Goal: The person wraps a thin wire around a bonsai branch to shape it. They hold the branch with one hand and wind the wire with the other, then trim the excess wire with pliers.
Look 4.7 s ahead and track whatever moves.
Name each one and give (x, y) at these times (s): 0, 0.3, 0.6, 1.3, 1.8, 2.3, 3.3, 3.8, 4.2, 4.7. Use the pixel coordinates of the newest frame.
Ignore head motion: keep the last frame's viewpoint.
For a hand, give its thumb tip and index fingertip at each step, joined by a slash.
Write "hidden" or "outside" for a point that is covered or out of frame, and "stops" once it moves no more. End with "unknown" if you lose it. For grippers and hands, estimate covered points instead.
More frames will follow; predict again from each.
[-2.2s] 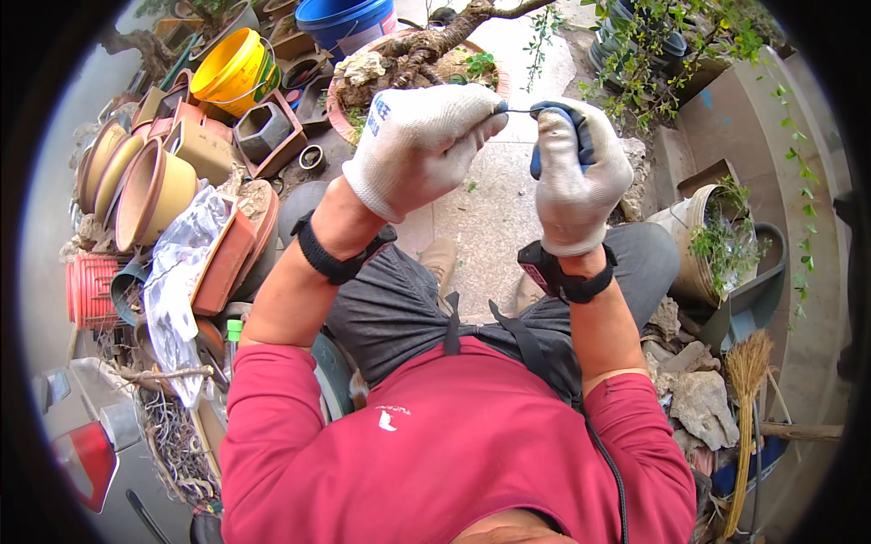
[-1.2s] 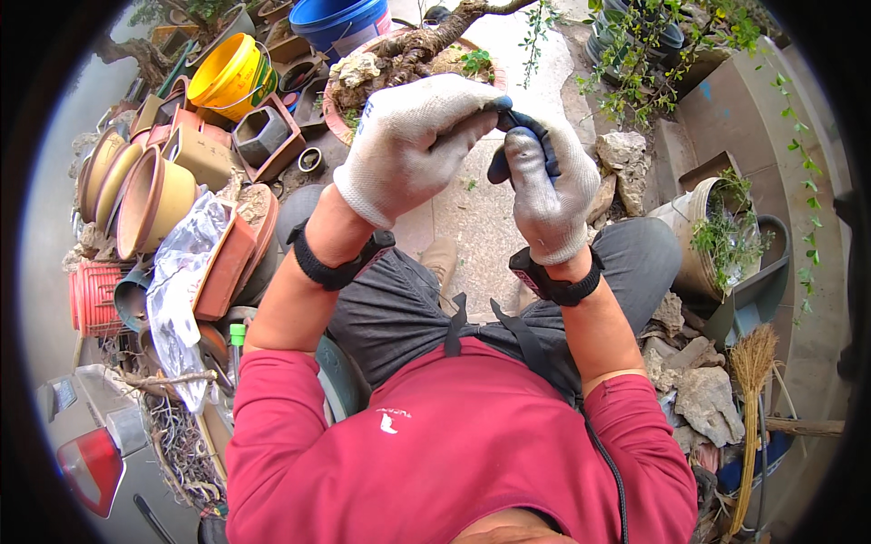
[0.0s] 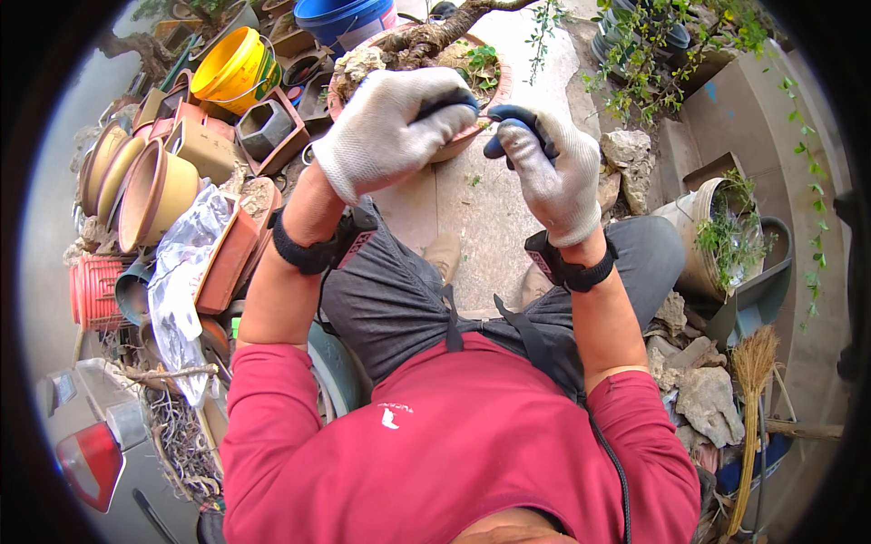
thin dark bonsai wire: (485, 116) (501, 104) (504, 99) (508, 128) (519, 87) (534, 64) (507, 102) (518, 109) (522, 128) (530, 123)
left hand: (461, 116)/(467, 111) (475, 117)/(483, 96) (478, 107)/(488, 90) (459, 131)/(481, 118) (395, 83)/(414, 69) (435, 61)/(431, 66) (499, 106)/(484, 105) (506, 109)/(499, 104) (511, 124)/(504, 112) (514, 126)/(511, 113)
right hand: (505, 133)/(499, 120) (521, 122)/(516, 110) (519, 121)/(514, 110) (535, 143)/(527, 137) (618, 118)/(602, 117) (660, 111)/(644, 105) (510, 118)/(508, 104) (533, 122)/(524, 121) (530, 146)/(522, 155) (550, 135)/(530, 151)

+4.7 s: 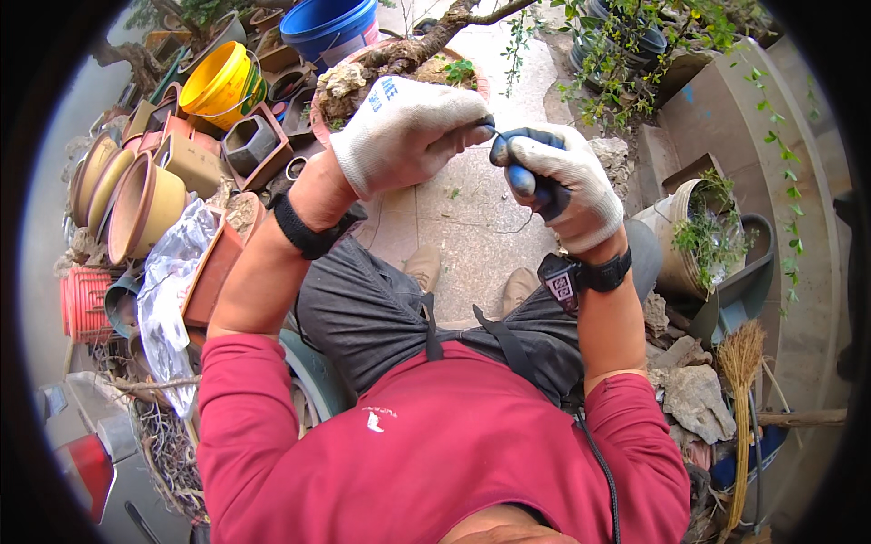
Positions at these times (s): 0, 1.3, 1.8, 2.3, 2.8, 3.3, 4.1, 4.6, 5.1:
thin dark bonsai wire: (497, 133) (485, 144) (499, 127) (499, 115) (507, 113) (499, 125) (496, 156) (485, 136) (479, 128)
left hand: (481, 137)/(478, 124) (469, 142)/(464, 130) (477, 125)/(474, 118) (463, 111)/(469, 103) (488, 115)/(487, 108) (483, 125)/(482, 115) (453, 145)/(480, 139) (466, 133)/(464, 123) (460, 126)/(456, 120)
right hand: (515, 143)/(498, 160) (503, 155)/(504, 141) (509, 141)/(517, 129) (522, 130)/(530, 118) (521, 123)/(527, 112) (521, 133)/(506, 131) (521, 174)/(517, 193) (496, 156)/(500, 144) (499, 148)/(502, 136)

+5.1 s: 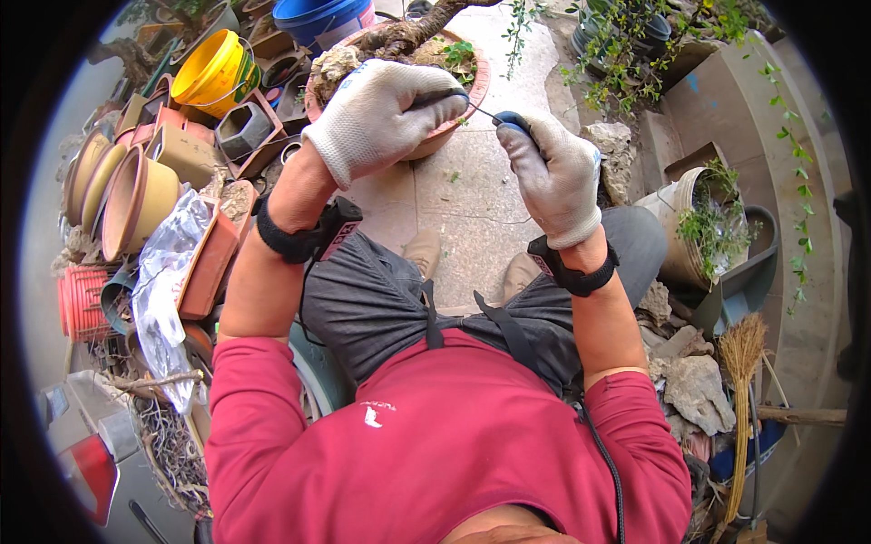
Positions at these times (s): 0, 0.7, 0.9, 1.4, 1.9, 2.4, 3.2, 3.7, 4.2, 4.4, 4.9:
thin dark bonsai wire: (482, 110) (483, 111) (482, 112) (462, 95) (469, 113) (471, 145) (478, 140) (477, 149) (480, 145) stops
left hand: (462, 107)/(457, 101) (459, 113)/(456, 105) (451, 112)/(450, 100) (420, 95)/(421, 83) (417, 111)/(423, 100) (445, 154)/(452, 145) (459, 143)/(451, 138) (450, 155)/(445, 149) (450, 149)/(455, 140) (437, 143)/(443, 132) (400, 139)/(413, 126)
right hand: (503, 131)/(506, 118) (499, 131)/(510, 130) (504, 134)/(509, 130) (513, 137)/(500, 106) (524, 146)/(508, 134) (498, 162)/(487, 148) (506, 155)/(499, 143) (508, 165)/(504, 160) (500, 154)/(502, 146) (514, 155)/(512, 149) (548, 163)/(545, 157)

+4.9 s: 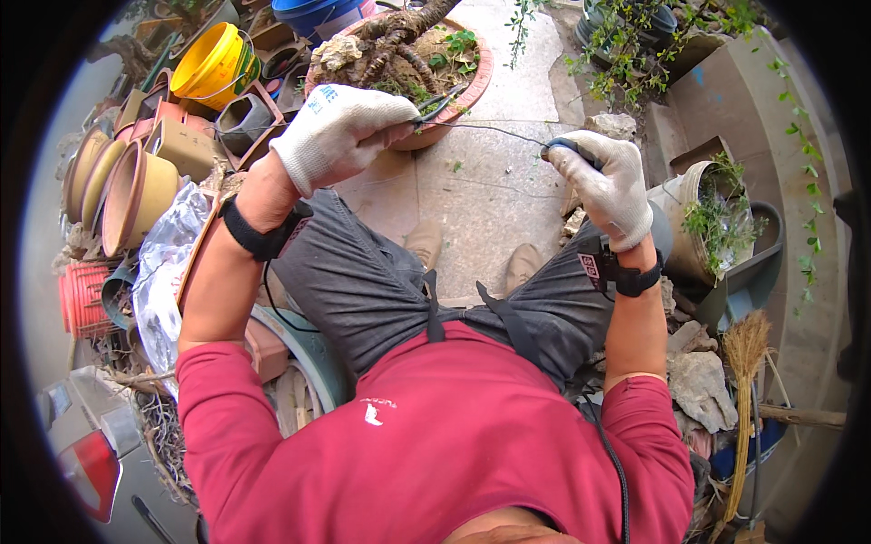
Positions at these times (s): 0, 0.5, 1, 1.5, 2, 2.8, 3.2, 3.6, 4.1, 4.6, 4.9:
thin dark bonsai wire: (483, 128) (491, 112) (500, 109) (486, 104) (588, 43) (651, 66) (636, 73) (691, 58) (672, 16) (667, 17) (663, 20)
left hand: (400, 127)/(414, 115) (299, 114)/(306, 100) (331, 110)/(333, 106) (409, 92)/(420, 89) outside (630, 22)/(624, 20) (600, 69)/(597, 54) (579, 77)/(583, 63) (645, 13)/outside outside outside
right hand: (552, 153)/(549, 146) (577, 140)/(572, 138) (571, 136)/(571, 125) (521, 133)/(515, 120) (610, 116)/(599, 105) (676, 102)/(671, 94) (671, 93)/(663, 83) (687, 75)/(680, 66) (676, 26)/(666, 21) stops

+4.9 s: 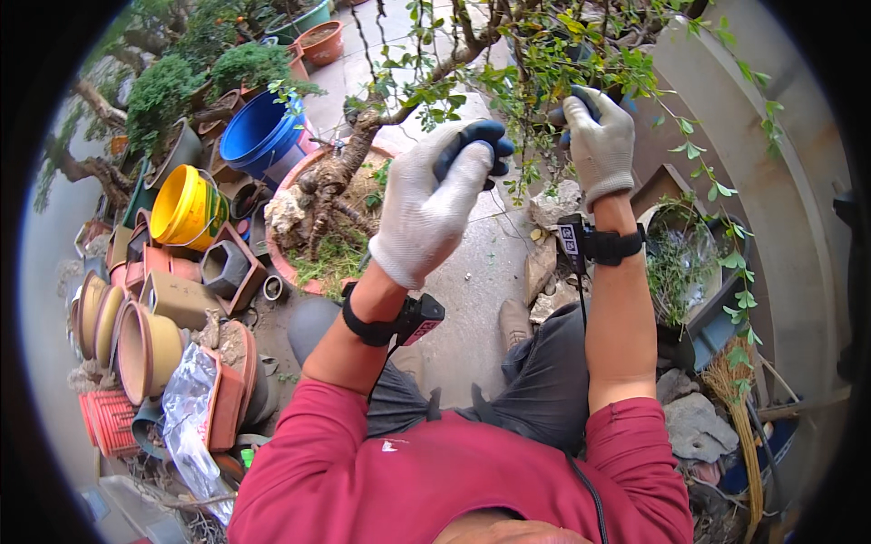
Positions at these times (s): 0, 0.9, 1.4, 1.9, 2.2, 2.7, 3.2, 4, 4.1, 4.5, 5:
thin dark bonsai wire: (561, 98) (560, 85) (552, 77) (538, 110) (541, 100) (543, 68) (554, 60) (550, 56) (552, 56) (546, 52) (555, 53)
left hand: (478, 144)/(490, 124) (504, 79)/(501, 47) (518, 71)/(511, 37) (510, 57)/(507, 31) (512, 54)/(507, 20) (492, 19)/(502, 14) (485, 10)/(506, 11) (487, 41)/(494, 24) (503, 49)/(497, 20) (470, 16)/(492, 11) outside/(507, 4)
right hand: (569, 98)/(564, 92) (567, 98)/(563, 98) (563, 90)/(562, 88) (552, 124)/(546, 121) (555, 114)/(548, 110) (557, 89)/(560, 81) (568, 95)/(564, 82) (557, 114)/(557, 95) (569, 115)/(563, 84) (570, 110)/(567, 77) (564, 106)/(572, 89)

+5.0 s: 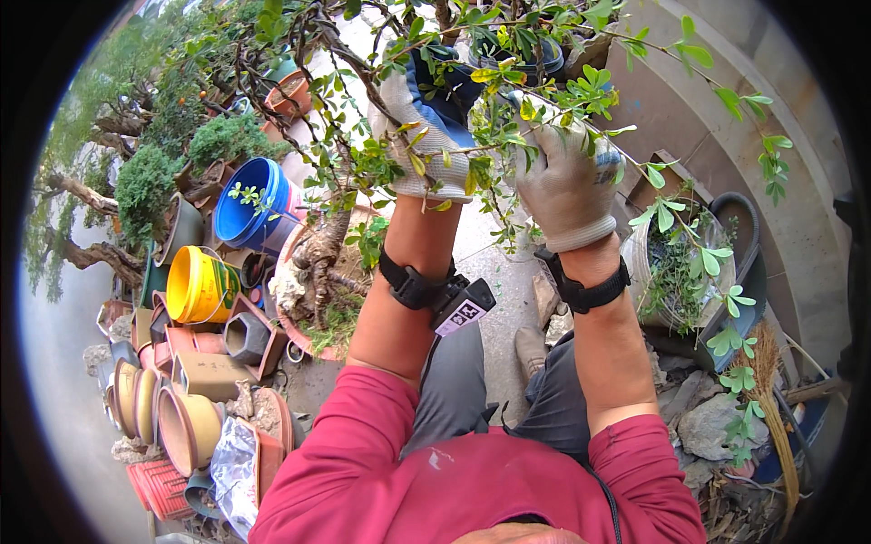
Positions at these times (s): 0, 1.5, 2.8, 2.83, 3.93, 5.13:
thin dark bonsai wire: (495, 90) (483, 94) (483, 89) (483, 89) (476, 93) (479, 96)
left hand: (383, 60)/(428, 47) (443, 71)/(448, 61) (411, 50)/(423, 47) (411, 50)/(423, 47) (421, 58)/(430, 44) (451, 85)/(437, 63)
right hand: (522, 145)/(525, 125) (498, 126)/(498, 111) (503, 148)/(506, 118) (503, 147)/(508, 119) (494, 133)/(485, 120) (493, 128)/(499, 110)

